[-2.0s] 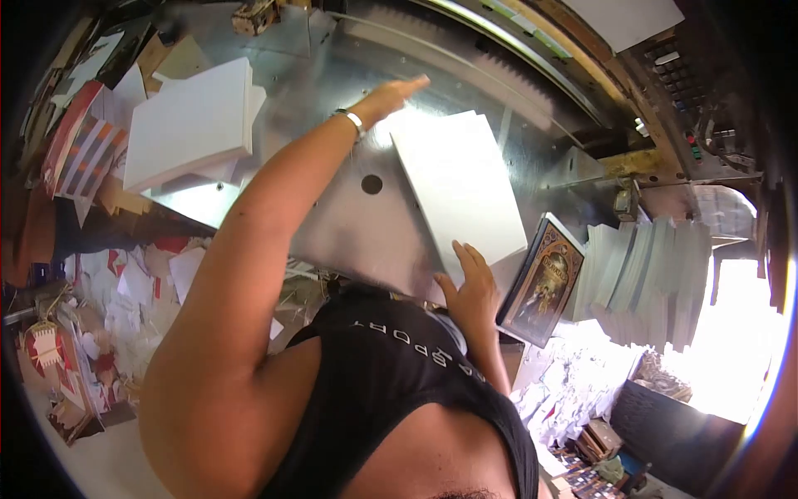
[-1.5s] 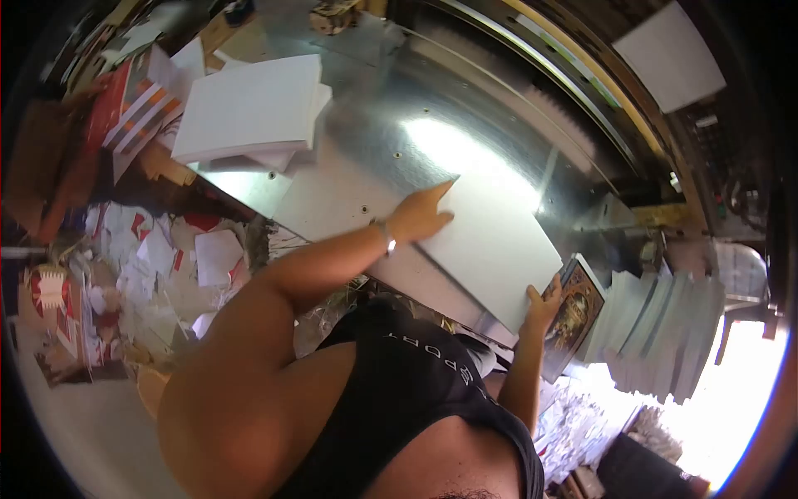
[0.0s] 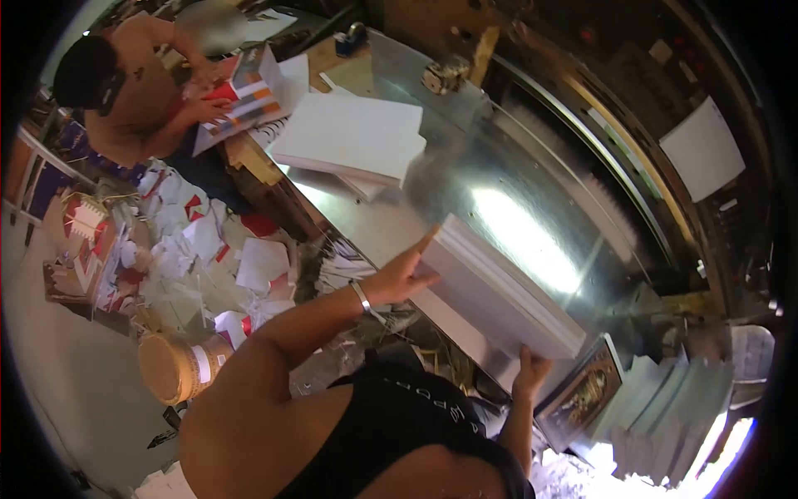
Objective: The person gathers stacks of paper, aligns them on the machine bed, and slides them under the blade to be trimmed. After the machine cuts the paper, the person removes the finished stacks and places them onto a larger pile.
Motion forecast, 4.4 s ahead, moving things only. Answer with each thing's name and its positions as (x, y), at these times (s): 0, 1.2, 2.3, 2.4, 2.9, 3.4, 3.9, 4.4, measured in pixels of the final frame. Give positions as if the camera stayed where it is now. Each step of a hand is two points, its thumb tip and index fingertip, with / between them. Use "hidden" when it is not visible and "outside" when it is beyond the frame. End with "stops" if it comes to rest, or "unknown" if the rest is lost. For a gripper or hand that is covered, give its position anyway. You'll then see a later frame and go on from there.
stack of white paper: (499, 296) (350, 130) (359, 122) stops
stack of white paper booklets: (706, 423) (706, 423) (706, 423) (706, 423) (708, 415) (710, 417) (696, 433) (690, 446)
left hand: (437, 282)/(440, 247) (301, 104)/(279, 81) (652, 327)/(673, 322) (679, 381)/(695, 382) (730, 358)/(726, 353) (727, 362)/(728, 358) (719, 375)/(721, 376) (694, 418)/(705, 420)
right hand: (521, 353)/(540, 340) (374, 140)/(384, 150) (663, 456)/(682, 464) (686, 461)/(703, 464) (701, 464)/(707, 458) (695, 470)/(703, 464) (679, 486)/(692, 475) (675, 489)/(687, 484)

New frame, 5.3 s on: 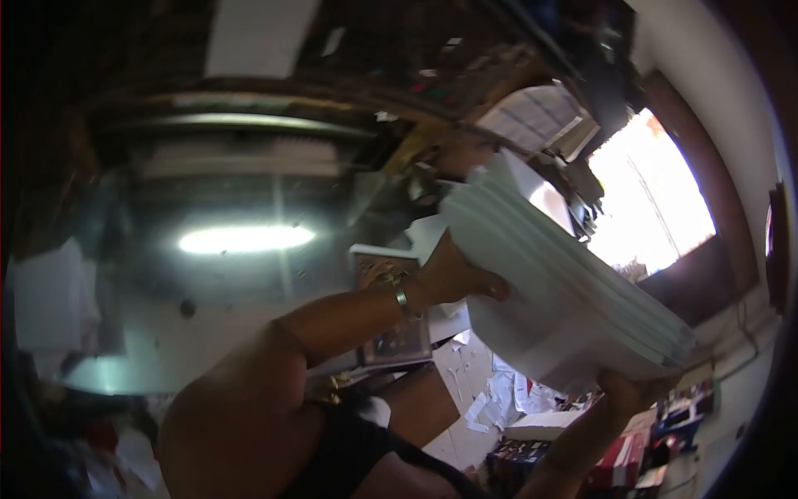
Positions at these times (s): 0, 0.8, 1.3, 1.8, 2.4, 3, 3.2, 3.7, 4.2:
stack of white paper booklets: (561, 287) (233, 321) (240, 317) (241, 323) (200, 349) (203, 339) (221, 332) (210, 324) (223, 323)
left hand: (503, 295)/(506, 227) (237, 331)/(249, 314) (164, 306)/(161, 264) (170, 321)/(122, 288) (182, 302)/(164, 283) (221, 371)/(244, 334) (143, 362)/(133, 280) (166, 346)/(137, 312) (174, 343)/(166, 327)
right hand: (610, 359)/(643, 339) (313, 368)/(316, 351) (311, 360)/(320, 339) (307, 366)/(313, 347) (270, 439)/(257, 388) (277, 352)/(279, 321) (280, 357)/(281, 330) (276, 337)/(284, 312) (277, 343)/(283, 325)

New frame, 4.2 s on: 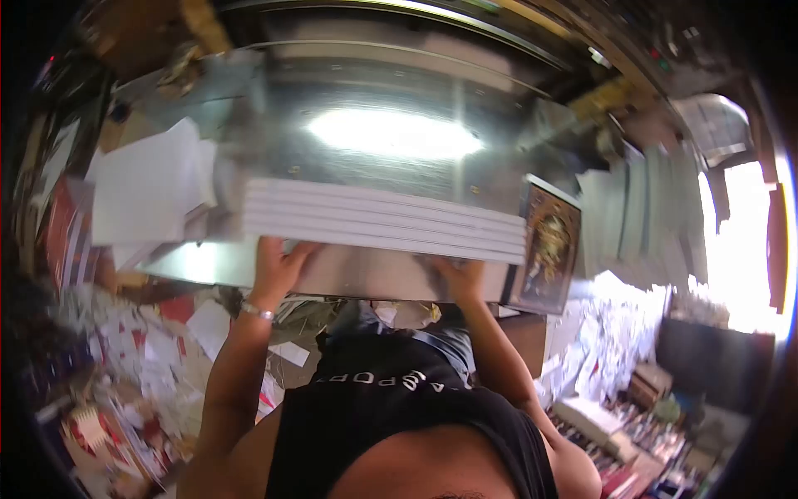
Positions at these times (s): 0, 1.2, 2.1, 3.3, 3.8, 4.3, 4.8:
stack of white paper booklets: (384, 227) (388, 189) (346, 61) (328, 29) stops
left hand: (314, 240)/(307, 220) (328, 216)/(311, 214) (351, 84)/(324, 94) (319, 37)/(300, 47) (328, 27)/(305, 47) (329, 24)/(309, 45) (324, 24)/(327, 27)
right hand: (434, 259)/(445, 241) (454, 231)/(455, 219) (430, 71)/(425, 72) (404, 24)/(401, 29) (399, 25)/(391, 29) (403, 25)/(394, 29) (394, 25)/(389, 30)

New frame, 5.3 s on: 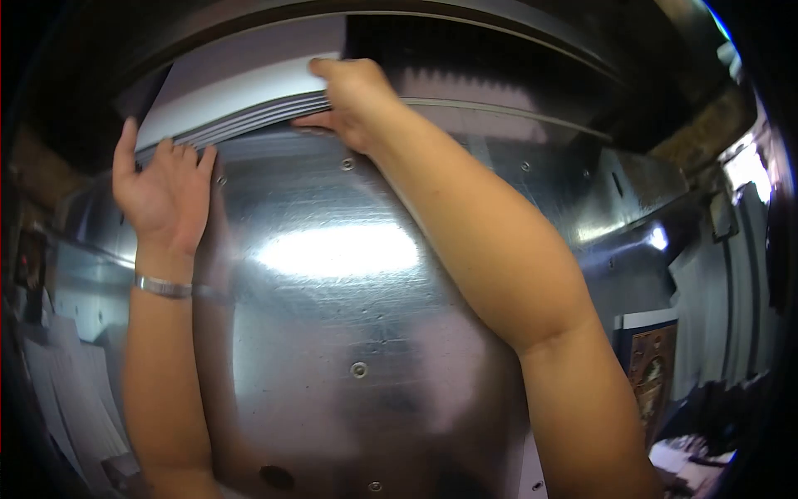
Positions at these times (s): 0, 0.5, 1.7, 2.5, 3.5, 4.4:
stack of white paper booklets: (243, 87) (248, 88) (230, 96) (211, 96) (230, 104) (230, 104)
left hand: (129, 121)/(191, 113) (132, 116)/(192, 128) (130, 126)/(181, 102) (165, 113)/(192, 114) (569, 387)/(518, 315) unknown
right hand: (313, 62)/(311, 76) (316, 63)/(315, 76) (321, 59)/(320, 73) (295, 116)/(303, 70) unknown

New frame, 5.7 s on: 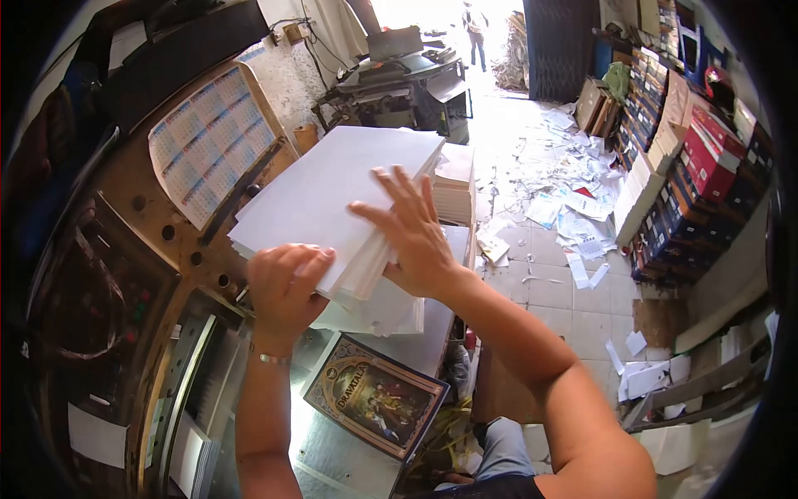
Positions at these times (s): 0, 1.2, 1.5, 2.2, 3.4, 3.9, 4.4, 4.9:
stack of white paper booklets: (339, 206) outside outside outside outside outside outside outside
left hand: (335, 270)/(321, 257) outside outside outside outside outside outside outside
right hand: (380, 256)/(358, 204) outside outside outside/(319, 474) (352, 497)/(348, 472) (352, 495)/(352, 480) (345, 493)/(341, 483) (352, 492)/(347, 470)

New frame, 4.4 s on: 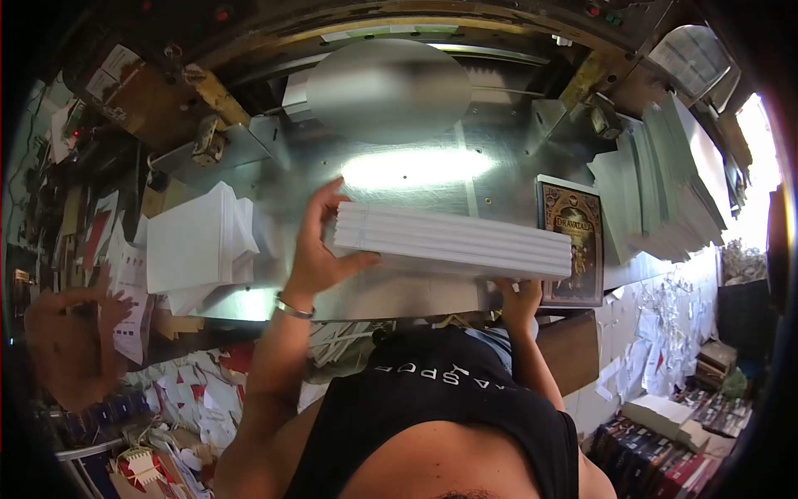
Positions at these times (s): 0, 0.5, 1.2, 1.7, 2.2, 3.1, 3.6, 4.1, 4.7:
stack of white paper booklets: (451, 246) (459, 246) (487, 254) (452, 251) (455, 252) (459, 246) (455, 241) (450, 227) (459, 269)
left hand: (374, 254)/(342, 184) (484, 272)/(497, 228) (498, 273)/(494, 222) (452, 201)/(439, 201) (471, 230)/(475, 191) (456, 195)/(458, 172) (470, 182)/(469, 161) (378, 212)/(370, 175) (397, 310)/(396, 284)
right hand: (494, 273)/(503, 264) (495, 279)/(517, 262) (519, 314)/(515, 271) (474, 297)/(475, 286) (473, 290)/(475, 281) (472, 293)/(475, 286) (481, 279)/(481, 274) (487, 266)/(484, 258) (515, 311)/(530, 276)

